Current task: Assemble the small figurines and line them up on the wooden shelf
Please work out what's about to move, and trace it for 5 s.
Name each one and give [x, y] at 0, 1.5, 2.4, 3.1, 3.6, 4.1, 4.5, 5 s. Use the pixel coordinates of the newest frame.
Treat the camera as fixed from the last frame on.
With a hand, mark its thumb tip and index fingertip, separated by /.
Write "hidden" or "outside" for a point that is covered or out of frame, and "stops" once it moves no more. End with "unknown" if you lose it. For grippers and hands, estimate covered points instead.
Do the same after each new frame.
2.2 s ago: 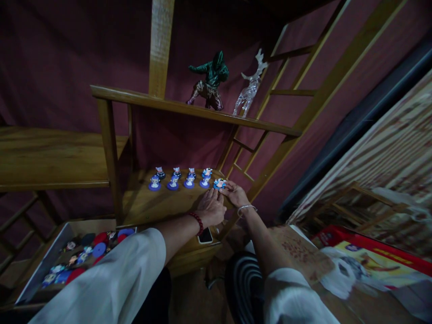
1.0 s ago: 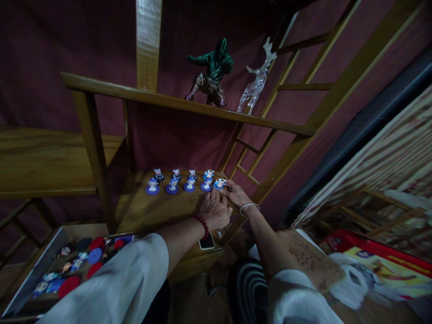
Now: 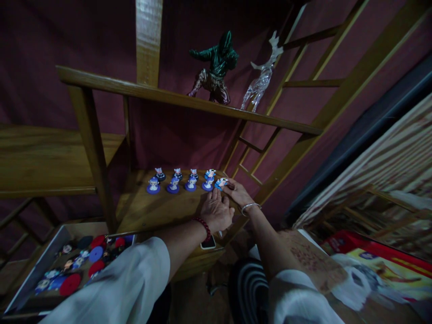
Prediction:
right hand: [221, 188]/[220, 180] [229, 186]/[231, 180] [220, 173]/[220, 168] [209, 175]/[205, 168] [212, 176]/[206, 172] [214, 176]/[208, 172] [214, 176]/[208, 172] [213, 174]/[207, 168]

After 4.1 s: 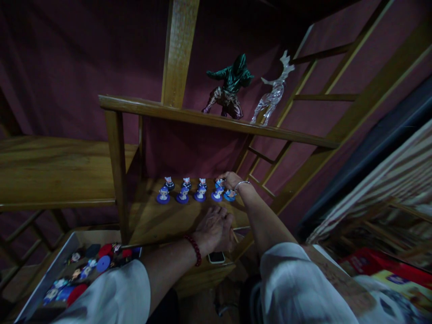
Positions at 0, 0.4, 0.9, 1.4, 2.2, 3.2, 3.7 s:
right hand: [223, 186]/[216, 182] [222, 186]/[217, 182] [222, 184]/[216, 177] [203, 184]/[198, 176] [207, 184]/[202, 182] [208, 185]/[203, 182] [209, 183]/[205, 176]

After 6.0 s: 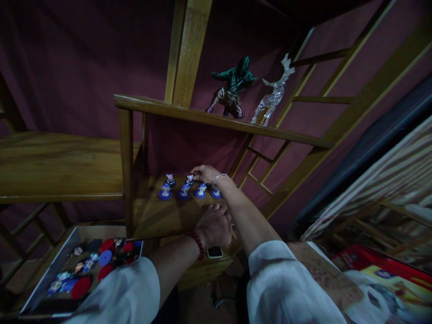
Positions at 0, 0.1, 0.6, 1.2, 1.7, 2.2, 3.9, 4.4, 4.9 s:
right hand: [195, 179]/[191, 174] [201, 175]/[198, 171] [222, 181]/[218, 178] [221, 193]/[217, 184] [218, 193]/[215, 182] [226, 206]/[223, 201] [220, 203]/[214, 199] [221, 203]/[215, 200] [213, 207]/[206, 207]

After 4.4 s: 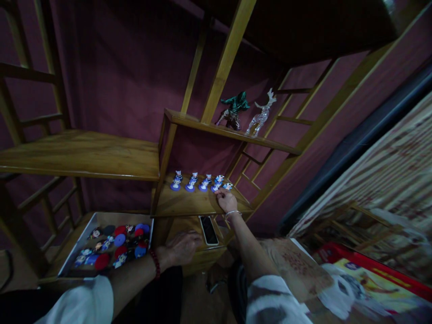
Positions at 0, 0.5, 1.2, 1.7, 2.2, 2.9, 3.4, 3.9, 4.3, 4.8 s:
left hand: [193, 250]/[201, 250] [191, 252]/[199, 252] [205, 210]/[207, 200] [207, 204]/[209, 196] [207, 204]/[209, 197] [206, 203]/[209, 198] [205, 206]/[209, 204] [203, 208]/[207, 208] [202, 210]/[207, 210] [194, 227]/[204, 221]
right hand: [220, 196]/[216, 193] [214, 198]/[209, 198] [209, 195]/[205, 196] [209, 194]/[204, 196] [210, 193]/[203, 194] [210, 194]/[204, 196] [220, 195]/[214, 195] [223, 195]/[219, 194] [219, 199]/[215, 197] [204, 210]/[198, 209]

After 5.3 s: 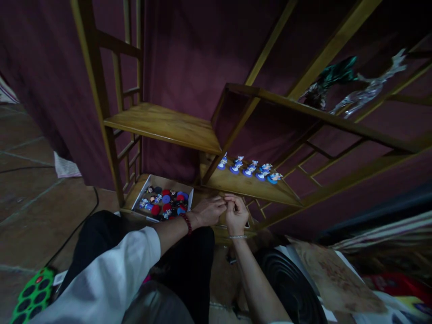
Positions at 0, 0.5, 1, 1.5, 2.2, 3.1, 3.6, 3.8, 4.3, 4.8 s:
left hand: [221, 213]/[226, 212] [183, 219]/[189, 217] [157, 214]/[162, 210] [142, 210]/[145, 204] [144, 211]/[148, 209] [148, 206]/[153, 204] [150, 205]/[153, 204] [150, 204]/[153, 203] [149, 204]/[152, 202] [150, 204]/[151, 199]
right hand: [232, 201]/[225, 200] [191, 207]/[186, 206] [170, 212]/[165, 208] [158, 210]/[154, 205] [151, 210]/[152, 204] [161, 208]/[156, 206] [160, 207]/[157, 205] [160, 207]/[157, 204] [159, 206]/[156, 204] [171, 204]/[167, 201]

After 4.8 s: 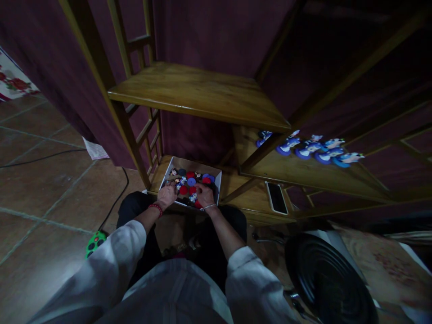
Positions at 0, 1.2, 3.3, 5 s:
left hand: [176, 189]/[177, 184] [184, 192]/[187, 192] [189, 197]/[188, 197] [187, 196]/[187, 197]
right hand: [198, 189]/[193, 186] [212, 199]/[208, 197] unknown

